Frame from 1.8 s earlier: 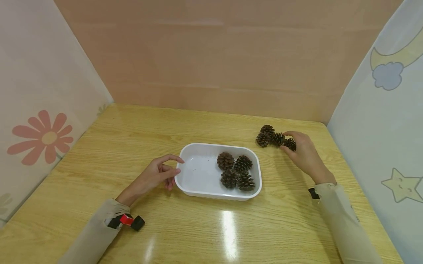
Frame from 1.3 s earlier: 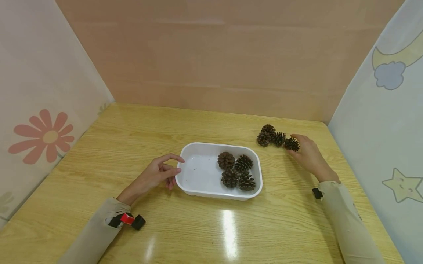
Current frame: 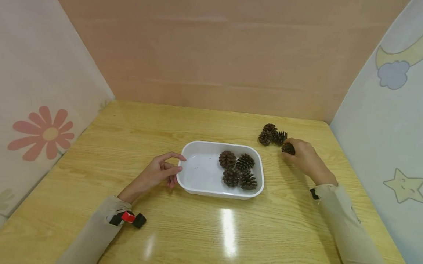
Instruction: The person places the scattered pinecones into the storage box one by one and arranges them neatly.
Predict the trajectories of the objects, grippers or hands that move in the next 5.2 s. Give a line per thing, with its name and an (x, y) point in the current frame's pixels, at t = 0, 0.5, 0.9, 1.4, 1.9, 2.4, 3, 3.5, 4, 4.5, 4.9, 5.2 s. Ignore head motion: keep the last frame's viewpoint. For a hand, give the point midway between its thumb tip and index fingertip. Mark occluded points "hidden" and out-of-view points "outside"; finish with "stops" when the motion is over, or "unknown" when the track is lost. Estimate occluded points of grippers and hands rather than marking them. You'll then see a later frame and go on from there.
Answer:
small brown pinecone: (288, 148) (279, 145) (269, 142) (256, 141) (239, 142) (226, 144) (221, 144) (217, 146) (212, 150) (209, 155) (210, 159) (210, 159)
right hand: (287, 148) (277, 144) (267, 141) (253, 142) (236, 142) (222, 145) (217, 146) (213, 148) (209, 153) (207, 159) (209, 158) (217, 153)

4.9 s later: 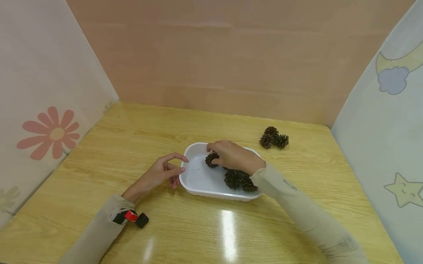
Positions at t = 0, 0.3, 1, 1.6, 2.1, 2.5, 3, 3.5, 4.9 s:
dark spiky pinecone: (282, 142) (282, 142) (282, 142) (282, 142) (282, 142) (282, 139) (282, 139) (283, 137) (267, 129)
right hand: (211, 159) (219, 154) (253, 139) (283, 130) (286, 137) (287, 139) (287, 139) (289, 135) (273, 128)

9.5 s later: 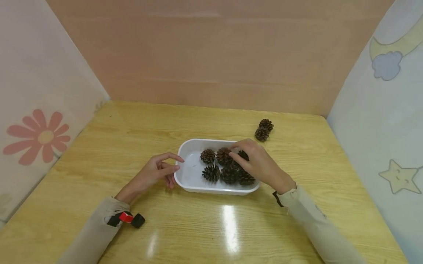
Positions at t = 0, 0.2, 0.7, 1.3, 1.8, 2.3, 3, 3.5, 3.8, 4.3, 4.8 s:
brown pinecone: (262, 134) (262, 134) (262, 134) (261, 133) (261, 133) (261, 134) (260, 134) (260, 132) (258, 130) (253, 126) (245, 128)
right hand: (233, 153) (237, 147) (254, 124) (264, 128) (265, 132) (264, 134) (264, 134) (265, 131) (262, 130) (258, 126) (249, 129)

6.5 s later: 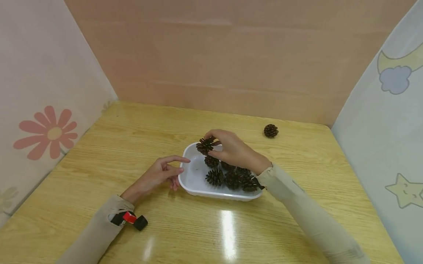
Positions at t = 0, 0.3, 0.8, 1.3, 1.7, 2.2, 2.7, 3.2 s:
brown pinecone: (206, 146) (199, 147) (200, 152) (198, 157) stops
right hand: (209, 147) (203, 149) (201, 154) (201, 158) (199, 160) (206, 153) (220, 143) (240, 135)

